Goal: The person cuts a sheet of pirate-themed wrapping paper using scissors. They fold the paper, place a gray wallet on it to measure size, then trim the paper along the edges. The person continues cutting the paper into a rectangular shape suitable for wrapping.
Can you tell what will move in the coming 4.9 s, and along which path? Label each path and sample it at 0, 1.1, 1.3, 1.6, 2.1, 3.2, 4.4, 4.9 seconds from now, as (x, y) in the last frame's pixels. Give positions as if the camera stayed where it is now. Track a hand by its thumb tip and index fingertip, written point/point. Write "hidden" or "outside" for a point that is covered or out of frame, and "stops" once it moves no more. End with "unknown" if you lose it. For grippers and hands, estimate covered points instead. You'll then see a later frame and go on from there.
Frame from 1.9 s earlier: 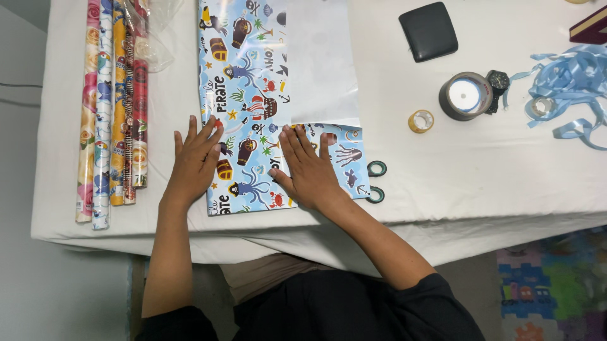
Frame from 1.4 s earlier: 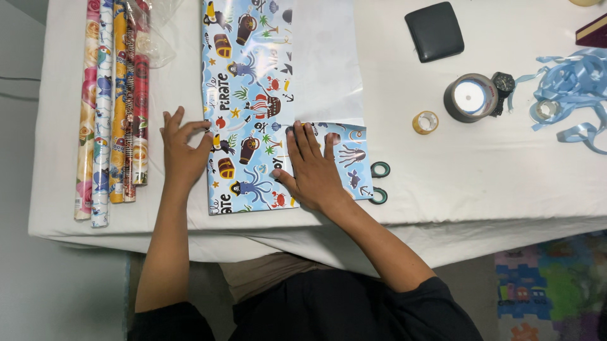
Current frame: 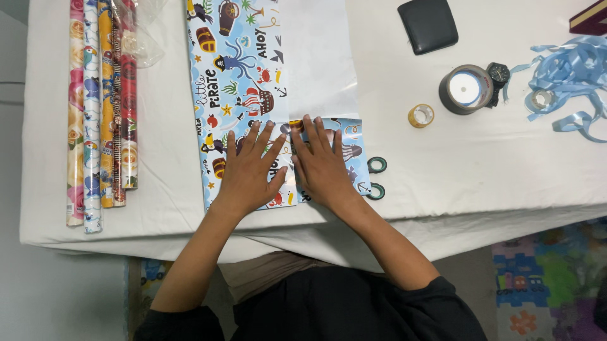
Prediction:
left hand: (284, 169)/(282, 135) (283, 173)/(278, 131) (257, 164)/(257, 131) (230, 166)/(229, 142) (227, 167)/(217, 138) (283, 203)/(280, 195) (291, 207)/(281, 191) (292, 207)/(288, 182)
right hand: (294, 159)/(294, 129) (278, 153)/(287, 122) (278, 154)/(287, 122) (281, 151)/(287, 122) (281, 152)/(287, 122) (283, 151)/(285, 122) (292, 166)/(291, 154) (290, 155)/(289, 137)

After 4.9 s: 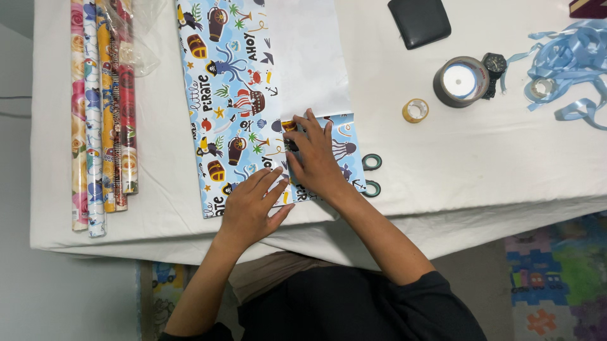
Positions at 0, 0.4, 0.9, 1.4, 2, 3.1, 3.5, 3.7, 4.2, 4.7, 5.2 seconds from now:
black and teal scissors: (368, 175) (368, 175) (368, 175) (368, 175) hidden (390, 149) (307, 161) (305, 163) (303, 161) (301, 154) (310, 170)
left hand: (291, 205)/(286, 181) (276, 190)/(282, 178) (276, 173)/(277, 160) (274, 170)/(276, 139) (277, 171)/(276, 137) stops
right hand: (288, 155)/(286, 137) (279, 155)/(275, 136) (279, 152)/(275, 133) (292, 147)/(287, 121) (351, 152)/(344, 127) (418, 150)/(418, 138) (324, 152)/(323, 142) (318, 162)/(318, 146) (305, 184)/(319, 165) (299, 175)/(319, 173) (303, 192)/(325, 188)

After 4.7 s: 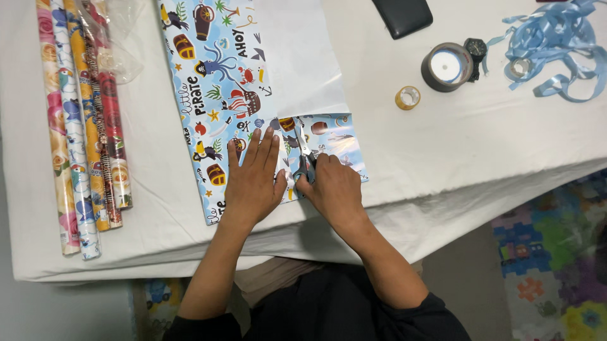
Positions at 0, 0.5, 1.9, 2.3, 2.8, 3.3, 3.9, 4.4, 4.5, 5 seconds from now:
pirate-themed wrapping paper sheet: (266, 104) (266, 104) (266, 104) (266, 104) (271, 120) (272, 123) stops
black and teal scissors: (304, 155) (313, 170) (303, 225) stops
left hand: (282, 172)/(274, 137) (283, 176)/(277, 139) (282, 176)/(275, 142) (281, 179)/(275, 146) (284, 181)/(278, 160) (289, 187)/(285, 179) (290, 186)/(285, 175) (288, 186)/(285, 176) (288, 186)/(285, 176) (288, 186)/(284, 183)
right hand: (302, 176)/(321, 173) (308, 193)/(328, 187) (304, 243)/(303, 248) (300, 250)/(300, 252) (298, 251)/(296, 250) stops

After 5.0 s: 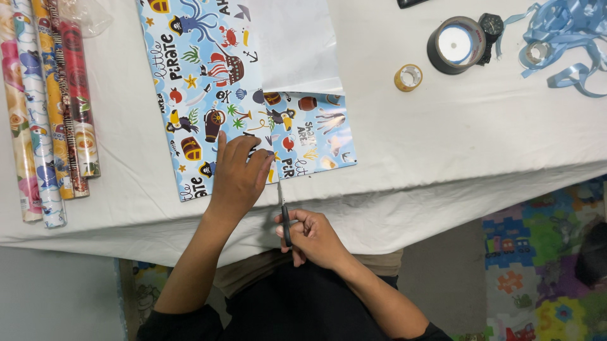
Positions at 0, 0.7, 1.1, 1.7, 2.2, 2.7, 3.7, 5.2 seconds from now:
black and teal scissors: (284, 204) (283, 203) (282, 203) (283, 201) (282, 201) (283, 201) (279, 192) (281, 182)
left hand: (271, 159)/(266, 156) (266, 157)/(266, 135) (268, 157)/(265, 133) (275, 172)/(267, 166) (268, 186)/(265, 181) stops
right hand: (279, 230)/(276, 225) (277, 232)/(274, 223) (278, 230)/(273, 221) (277, 228)/(273, 220) (278, 226)/(273, 221) (280, 225)/(272, 221) (274, 215)/(268, 210) (277, 204)/(271, 201)

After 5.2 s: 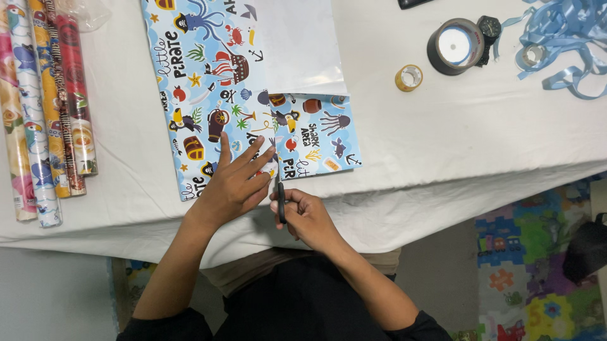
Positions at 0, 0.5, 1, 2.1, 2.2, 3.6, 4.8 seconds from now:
black and teal scissors: (280, 182) (280, 182) (279, 180) (276, 174) (276, 173) (274, 169) (278, 166)
left hand: (269, 185)/(265, 182) (270, 189)/(270, 148) (267, 188)/(268, 144) (264, 180)/(268, 147) (265, 182)/(268, 148) (263, 184)/(267, 149) (263, 171)/(267, 134)
right hand: (276, 205)/(270, 202) (276, 204)/(270, 201) (274, 207)/(271, 202) (272, 200)/(269, 197) (270, 197)/(268, 197) (269, 196)/(267, 193) (277, 185)/(271, 190)

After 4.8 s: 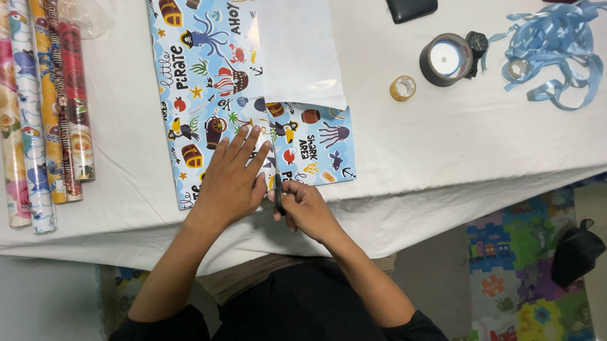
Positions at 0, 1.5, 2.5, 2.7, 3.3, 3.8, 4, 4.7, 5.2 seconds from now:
black and teal scissors: (277, 173) (275, 173) (277, 171) (275, 169) (274, 163) (273, 160) (273, 158) (272, 154) (271, 149)
left hand: (261, 178)/(266, 143) (260, 163)/(259, 123) stops
right hand: (276, 192)/(269, 197) (269, 196)/(270, 198) (273, 195)/(273, 193) (274, 193)/(274, 185) (269, 187)/(273, 180) (268, 181)/(274, 177) (268, 181)/(274, 175) (268, 177)/(273, 162) (266, 171)/(272, 157)

